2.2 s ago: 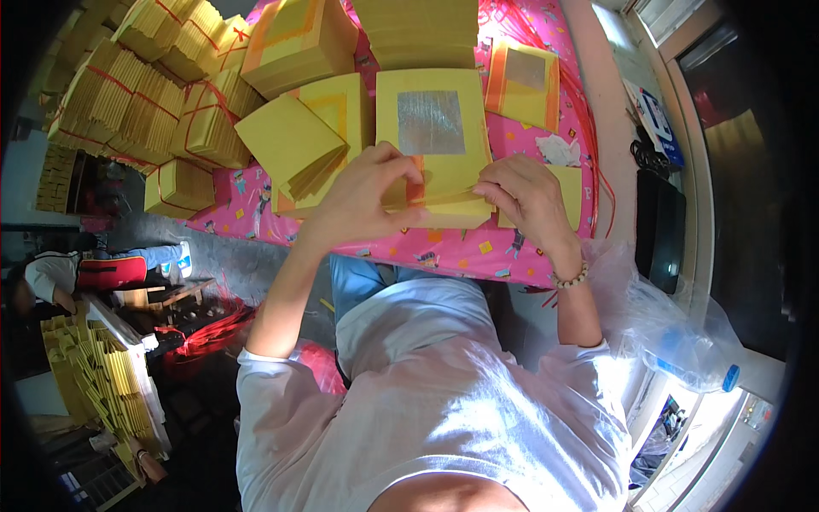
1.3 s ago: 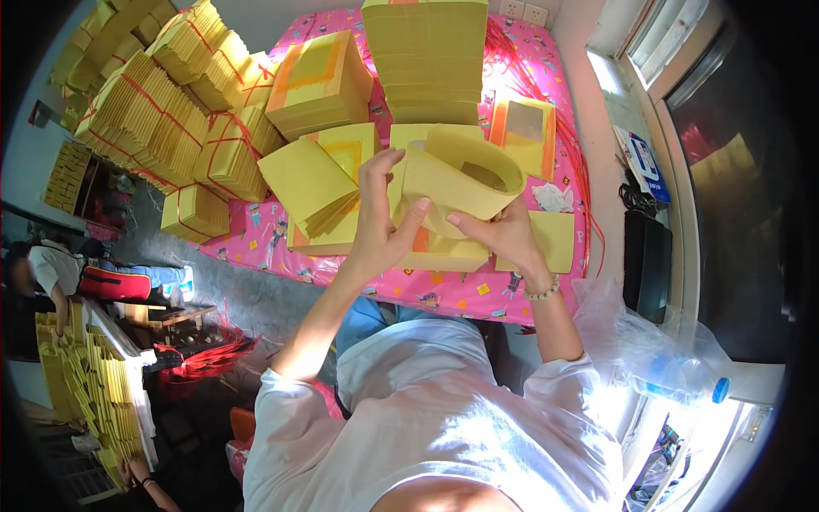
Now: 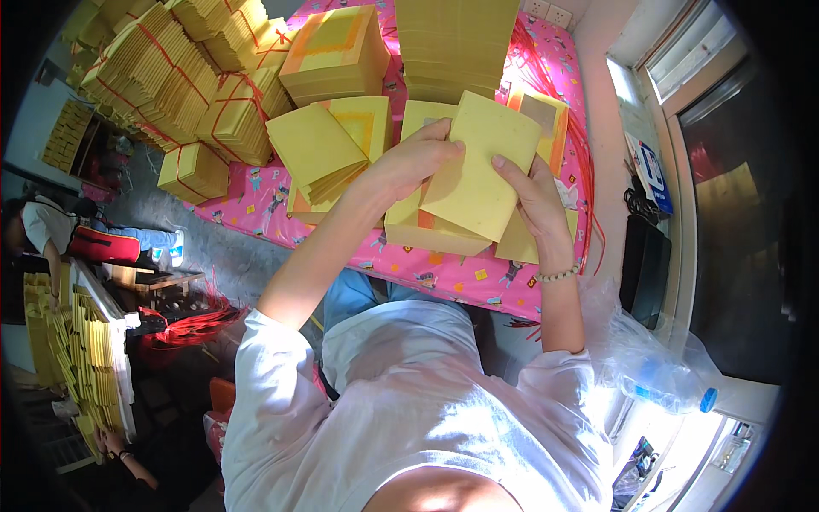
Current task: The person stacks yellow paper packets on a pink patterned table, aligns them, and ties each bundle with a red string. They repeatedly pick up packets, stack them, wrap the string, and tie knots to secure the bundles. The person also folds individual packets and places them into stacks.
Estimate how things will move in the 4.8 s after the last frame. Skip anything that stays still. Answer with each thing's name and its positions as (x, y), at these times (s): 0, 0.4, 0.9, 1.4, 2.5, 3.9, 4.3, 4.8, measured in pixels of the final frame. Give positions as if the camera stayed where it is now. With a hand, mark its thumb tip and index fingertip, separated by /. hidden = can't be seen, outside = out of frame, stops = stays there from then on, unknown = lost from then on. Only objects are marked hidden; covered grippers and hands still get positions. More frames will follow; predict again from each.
yellow paper packet with silver foil: (480, 166) (488, 159) (496, 173) (474, 185) (489, 194) (565, 233) (551, 224) (551, 224)
yellow paper packet with silver foil: (412, 198) (412, 198) (412, 198) (412, 198) (412, 198) (412, 198) (412, 198) (451, 170)
left hand: (467, 143)/(474, 130) (470, 146)/(472, 132) (464, 170)/(462, 155) (456, 153)/(461, 141) (461, 162)/(469, 147) (465, 207)/(463, 181) (429, 235)/(442, 203) (428, 237)/(439, 205)
right hand: (497, 156)/(495, 139) (491, 168)/(503, 139) (487, 192)/(501, 160) (494, 166)/(489, 155) (498, 198)/(485, 201) (572, 244)/(581, 240) (562, 247)/(581, 239) (505, 240)/(497, 223)

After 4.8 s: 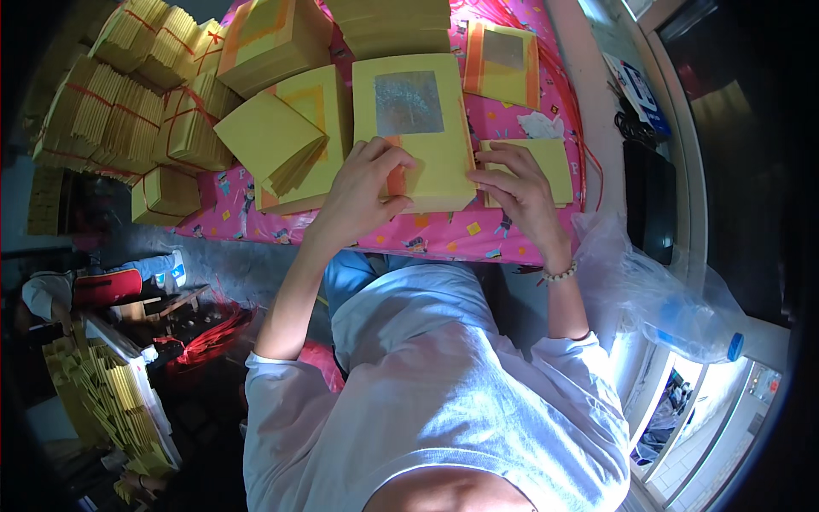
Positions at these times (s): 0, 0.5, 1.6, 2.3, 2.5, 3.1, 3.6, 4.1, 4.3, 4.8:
yellow paper packet with silver foil: (413, 125) (408, 126) (408, 125) (409, 125) (409, 125) (409, 125) (410, 127) (409, 122) (406, 106) (406, 122)
left hand: (404, 202)/(409, 166) (397, 204)/(401, 170) (395, 179)/(390, 175) (396, 180)/(390, 177) (394, 192)/(392, 177) (394, 195)/(393, 173) (392, 197)/(393, 171) (411, 190)/(414, 160) (397, 171)/(407, 146) (337, 145)/(333, 123)
right hand: (490, 189)/(477, 173) (480, 181)/(477, 168) (468, 182)/(474, 176) (457, 185)/(466, 175) (458, 182)/(466, 173) (450, 183)/(465, 173) (457, 192)/(465, 171) (452, 174)/(466, 171) (455, 148)/(454, 122) (505, 75)/(493, 64)

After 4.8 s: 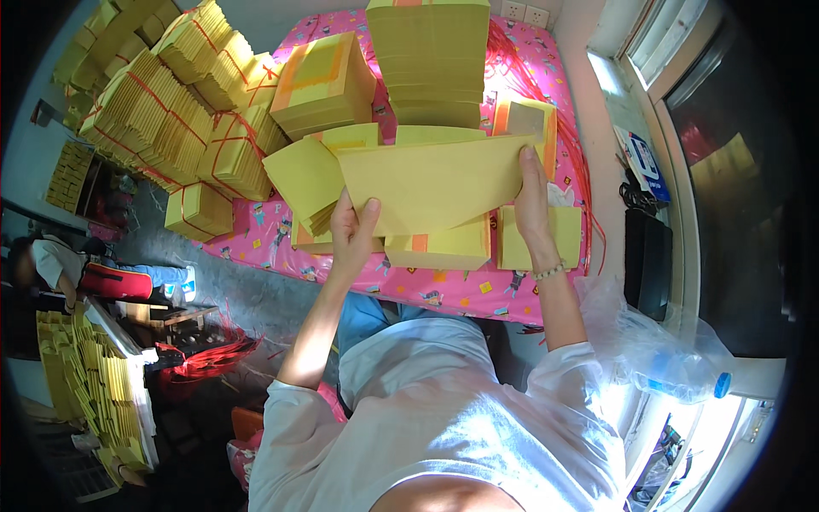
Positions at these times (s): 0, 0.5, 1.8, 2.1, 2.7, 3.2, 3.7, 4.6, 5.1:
yellow paper packet with silver foil: (438, 186) (431, 185) (458, 179) (460, 180) (461, 184) (461, 191) (467, 203) (459, 235) (463, 230)
left hand: (377, 198)/(375, 178) (377, 200)/(366, 175) (441, 190)/(434, 161) (454, 177)/(449, 150) (455, 177)/(448, 159) (451, 186)/(441, 161) (450, 202)/(441, 177) (446, 222)/(443, 196) (452, 216)/(450, 191)
right hand: (525, 150)/(516, 138) (518, 162)/(505, 144) (459, 194)/(466, 163) (472, 167)/(469, 155) (474, 165)/(469, 157) (471, 188)/(482, 158) (493, 195)/(492, 171) (490, 227)/(482, 223) (487, 245)/(476, 242)

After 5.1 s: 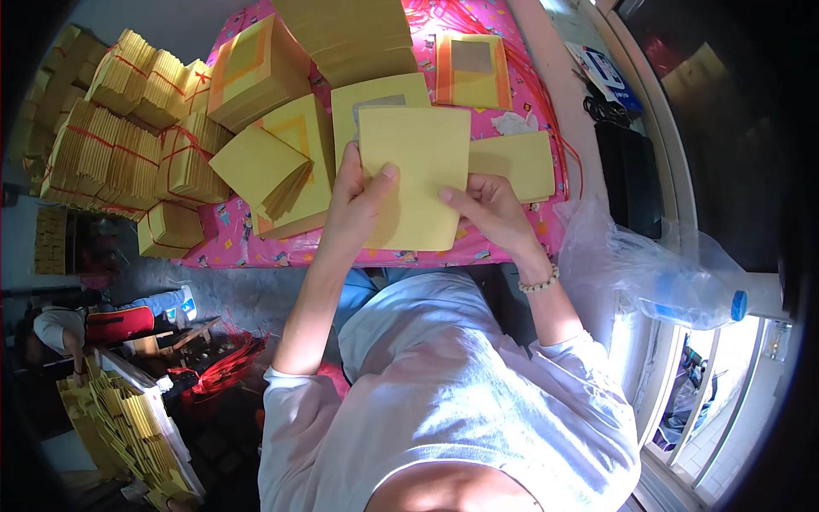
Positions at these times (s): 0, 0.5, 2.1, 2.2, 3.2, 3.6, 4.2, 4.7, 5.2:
yellow paper packet with silver foil: (411, 177) (417, 158) (507, 172) (508, 171) (508, 158) stops
yellow paper packet with silver foil: (377, 97) (377, 97) (377, 97) (377, 97) (381, 145) (381, 145) (377, 121) (398, 134) (398, 131)
left hand: (397, 165)/(391, 140) (396, 148)/(388, 128) (478, 153)/(479, 135) (483, 153)/(483, 136) (364, 215)/(364, 192) (365, 213)/(362, 192) (369, 170)/(372, 151) (371, 170)/(365, 142) (382, 152)/(371, 119)
right hand: (445, 188)/(434, 188) (450, 207)/(446, 216) (527, 186)/(554, 165) (528, 186)/(553, 165) (432, 186)/(432, 181) (433, 184)/(432, 180) (429, 155)/(442, 112) (400, 182)/(411, 118) (402, 146)/(406, 112)

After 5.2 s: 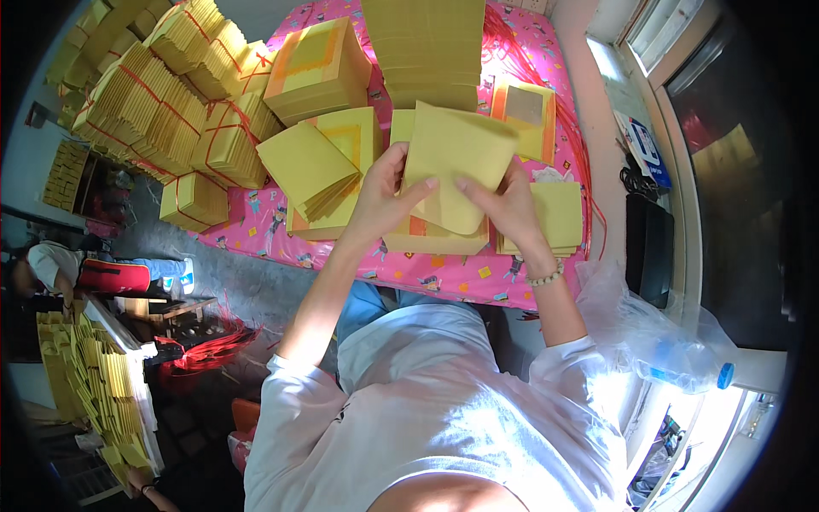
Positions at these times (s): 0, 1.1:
left hand: (436, 183)/(432, 148) (446, 161)/(450, 144)
right hand: (458, 182)/(465, 150) (475, 159)/(470, 147)

